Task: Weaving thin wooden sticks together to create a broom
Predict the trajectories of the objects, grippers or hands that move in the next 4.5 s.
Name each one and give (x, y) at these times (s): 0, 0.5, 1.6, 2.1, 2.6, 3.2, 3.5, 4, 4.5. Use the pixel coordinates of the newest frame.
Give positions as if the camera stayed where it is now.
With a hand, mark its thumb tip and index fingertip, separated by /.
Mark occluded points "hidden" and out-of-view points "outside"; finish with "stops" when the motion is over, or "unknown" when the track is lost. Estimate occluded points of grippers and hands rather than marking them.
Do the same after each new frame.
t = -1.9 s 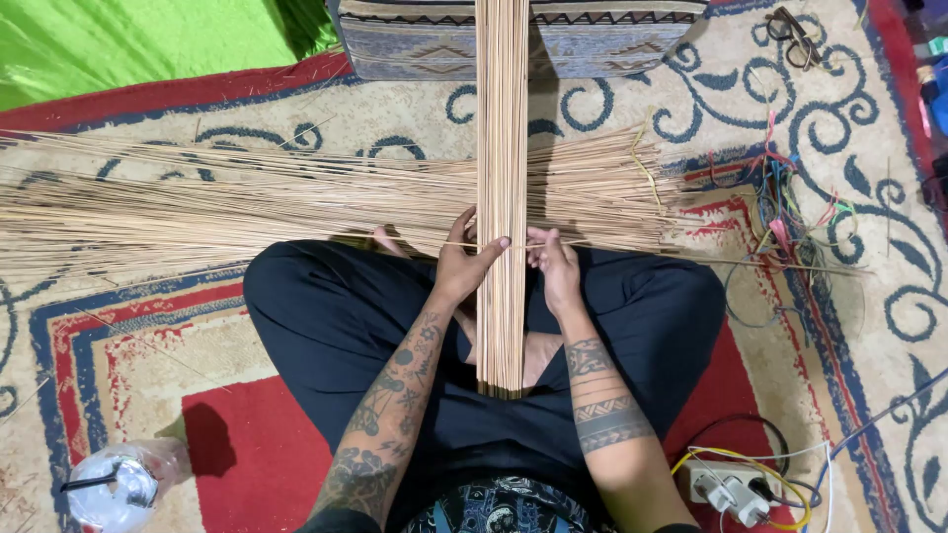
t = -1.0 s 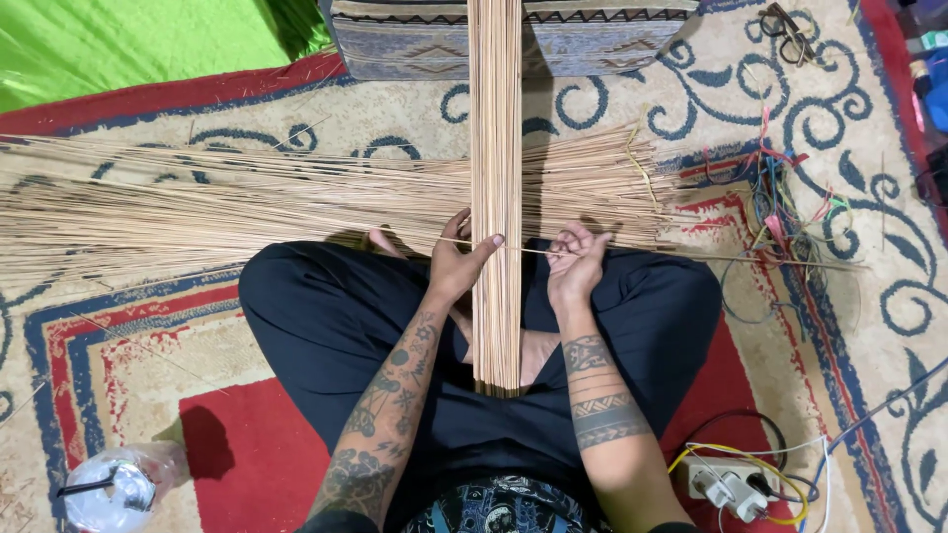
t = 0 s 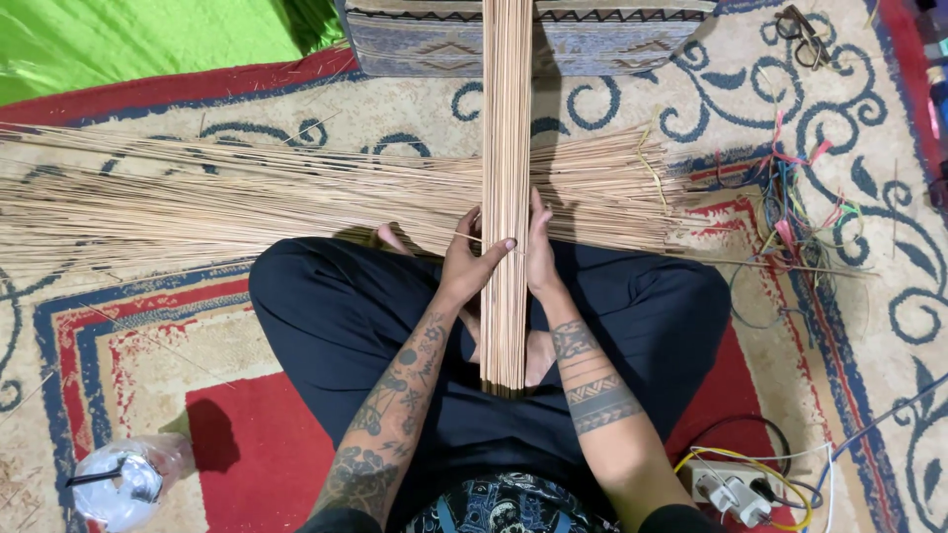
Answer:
thin wooden stick: (296, 204) (183, 185) (598, 277) (498, 277) (411, 268) (587, 121) (558, 184) (524, 179) (507, 175)
left hand: (514, 238)/(480, 205) (437, 235)/(440, 223) (468, 278)/(452, 263) (403, 242)/(404, 236) (269, 235)/(267, 230) (516, 314)/(528, 300) (568, 387)/(578, 385) (516, 323)/(505, 312) (516, 309)/(498, 294)
right hand: (554, 212)/(538, 185) (600, 230)/(577, 216) (609, 277)/(590, 262) (524, 322)/(508, 288) (602, 334)/(613, 295) (590, 272)/(571, 261) (557, 186)/(546, 177) (537, 236)/(539, 226) (539, 233)/(535, 217)

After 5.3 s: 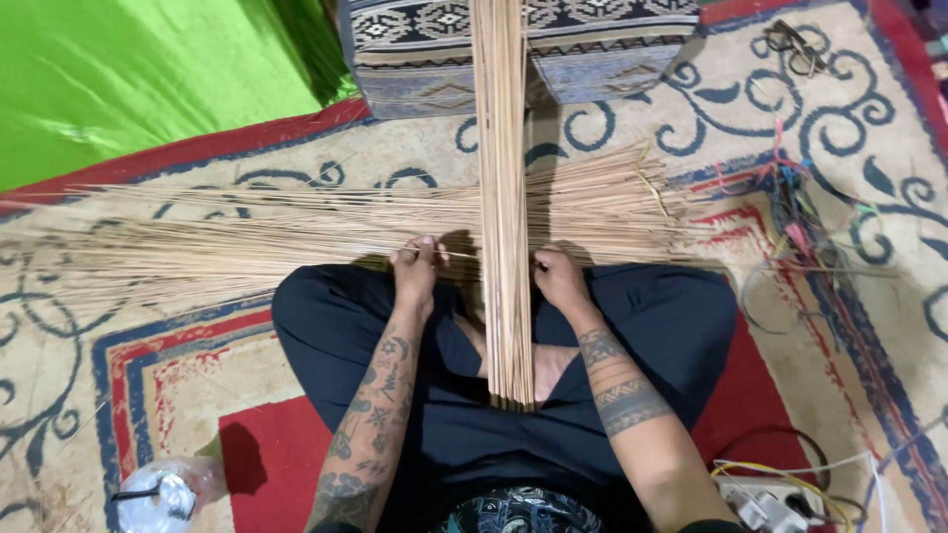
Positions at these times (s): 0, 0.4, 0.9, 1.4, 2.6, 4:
thin wooden stick: (296, 237) (308, 229) (297, 234) (294, 232) (268, 202) (441, 251)
left hand: (430, 238)/(439, 238) (390, 235)/(394, 235) (418, 233)/(420, 235) (420, 238)/(415, 238) (440, 237)/(432, 239) (335, 284)/(318, 283)
right hand: (535, 267)/(532, 261) (547, 267)/(550, 259) (543, 258)/(543, 250) (537, 250)/(540, 258) (542, 259)/(538, 252) (566, 279)/(563, 270)

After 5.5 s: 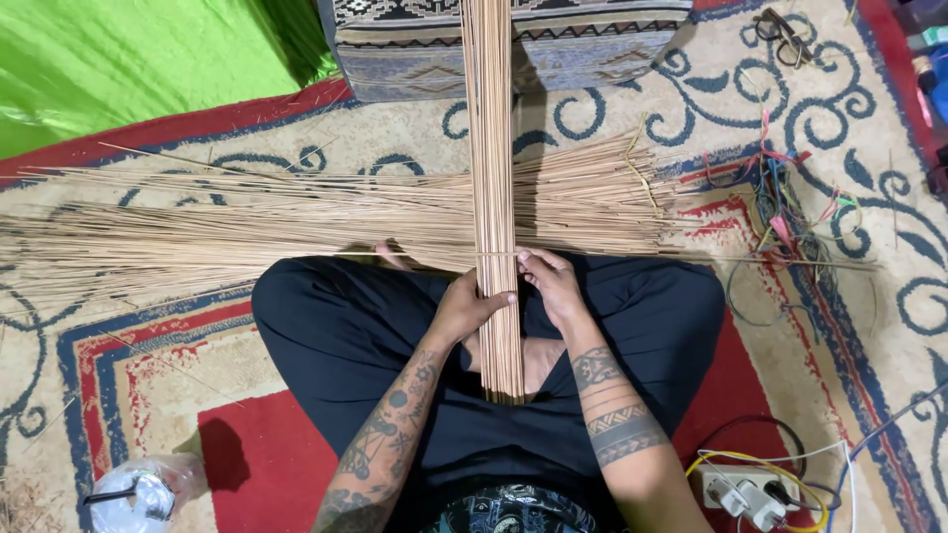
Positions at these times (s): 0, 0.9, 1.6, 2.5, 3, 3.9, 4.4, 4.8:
thin wooden stick: (281, 255) (266, 258) (280, 256) (300, 253) (343, 253) (367, 252) (389, 251) (405, 252)
left hand: (519, 296)/(499, 282) (492, 256)/(490, 263) (504, 254)/(498, 280) (484, 241)/(491, 245) (449, 239)/(446, 242) (452, 244)/(445, 243) (476, 247)/(461, 242) (457, 245)/(455, 240)
right hand: (518, 255)/(516, 249) (521, 259)/(515, 257) (520, 253)/(518, 260) (517, 249)/(513, 246) (546, 243)/(535, 240) (557, 237)/(540, 239) (537, 247)/(538, 240) (550, 243)/(551, 237)

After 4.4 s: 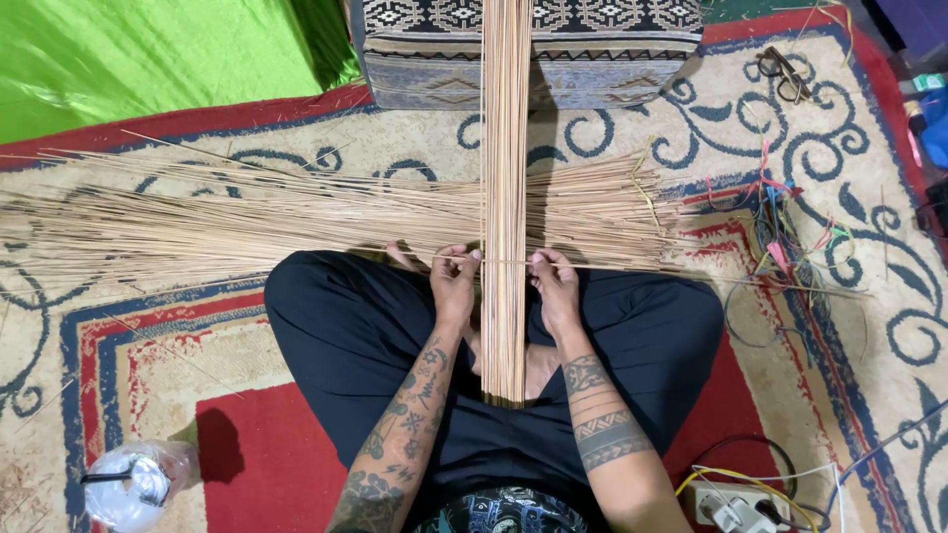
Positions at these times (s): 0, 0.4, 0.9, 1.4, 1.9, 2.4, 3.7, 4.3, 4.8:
thin wooden stick: (393, 252) (408, 253) (421, 256) (437, 261) (460, 258) (479, 257) (514, 264) (538, 266) (588, 269)
left hand: (478, 252)/(463, 247) (460, 249)/(457, 244) (481, 250)/(481, 244) (483, 253)/(464, 255) (453, 248)/(451, 254) (442, 249)/(443, 249) (460, 250)/(463, 252) (465, 254)/(463, 251) (441, 252)/(435, 243)
right hand: (537, 256)/(538, 250) (549, 254)/(550, 248) (544, 254)/(535, 254) (555, 254)/(547, 254) (564, 254)/(565, 252) (558, 251)/(552, 252) (535, 257)/(533, 254) (543, 258)/(546, 253) (551, 257)/(554, 255)

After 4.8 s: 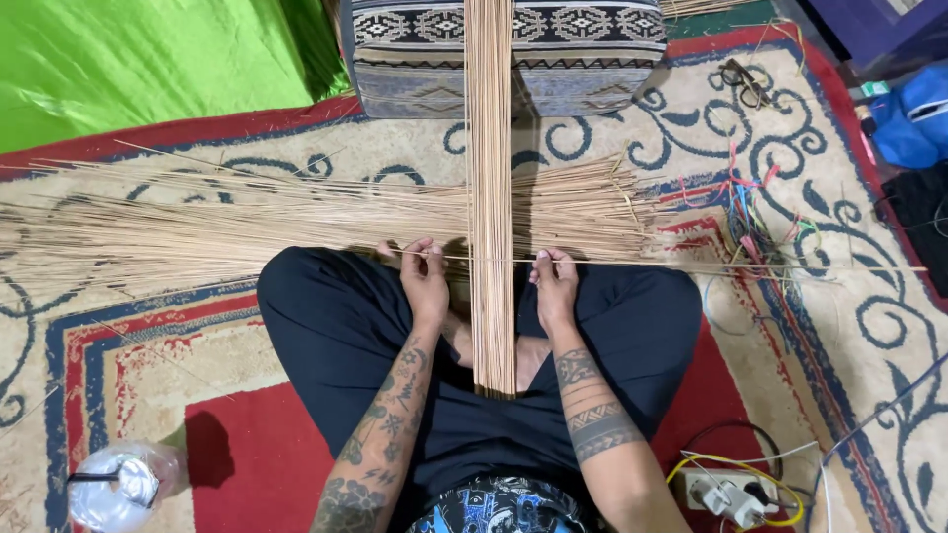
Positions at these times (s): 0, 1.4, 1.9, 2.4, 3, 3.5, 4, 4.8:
thin wooden stick: (578, 262) (561, 263) (557, 255) (558, 251) (570, 257) (578, 262) stops
left hand: (436, 249)/(430, 240) (431, 245)/(441, 234) (453, 244)/(461, 242) (454, 239)/(461, 237) (459, 246)/(463, 240) stops

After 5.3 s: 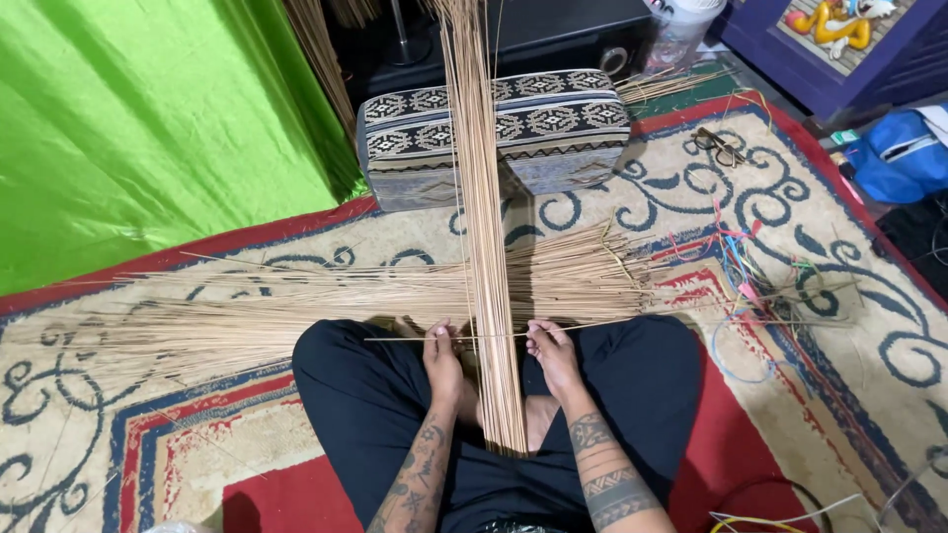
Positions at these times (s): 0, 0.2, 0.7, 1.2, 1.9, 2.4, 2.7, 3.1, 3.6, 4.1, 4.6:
thin wooden stick: (578, 327) (561, 327) (518, 350) (365, 371) (578, 185) (549, 197) (507, 239) (482, 233) (472, 245) (484, 238) (513, 205)
left hand: (437, 327)/(445, 317) (423, 336)/(433, 335) (307, 353)/(314, 348) (347, 363)/(356, 355) (452, 326)/(452, 322) (470, 342)/(462, 332) (468, 349)/(461, 335) (476, 353)/(467, 343) (476, 350)/(470, 344) (467, 348)/(467, 347) (479, 374)/(472, 364)
right hand: (531, 326)/(529, 320) (536, 324)/(536, 316) (587, 342)/(586, 334) (549, 395)/(552, 385) (545, 313)/(540, 295) (526, 309)/(524, 298) (529, 319)/(529, 304) (507, 323)/(504, 312) (491, 353)/(493, 346) (509, 369)/(514, 363) (502, 384)/(507, 367)

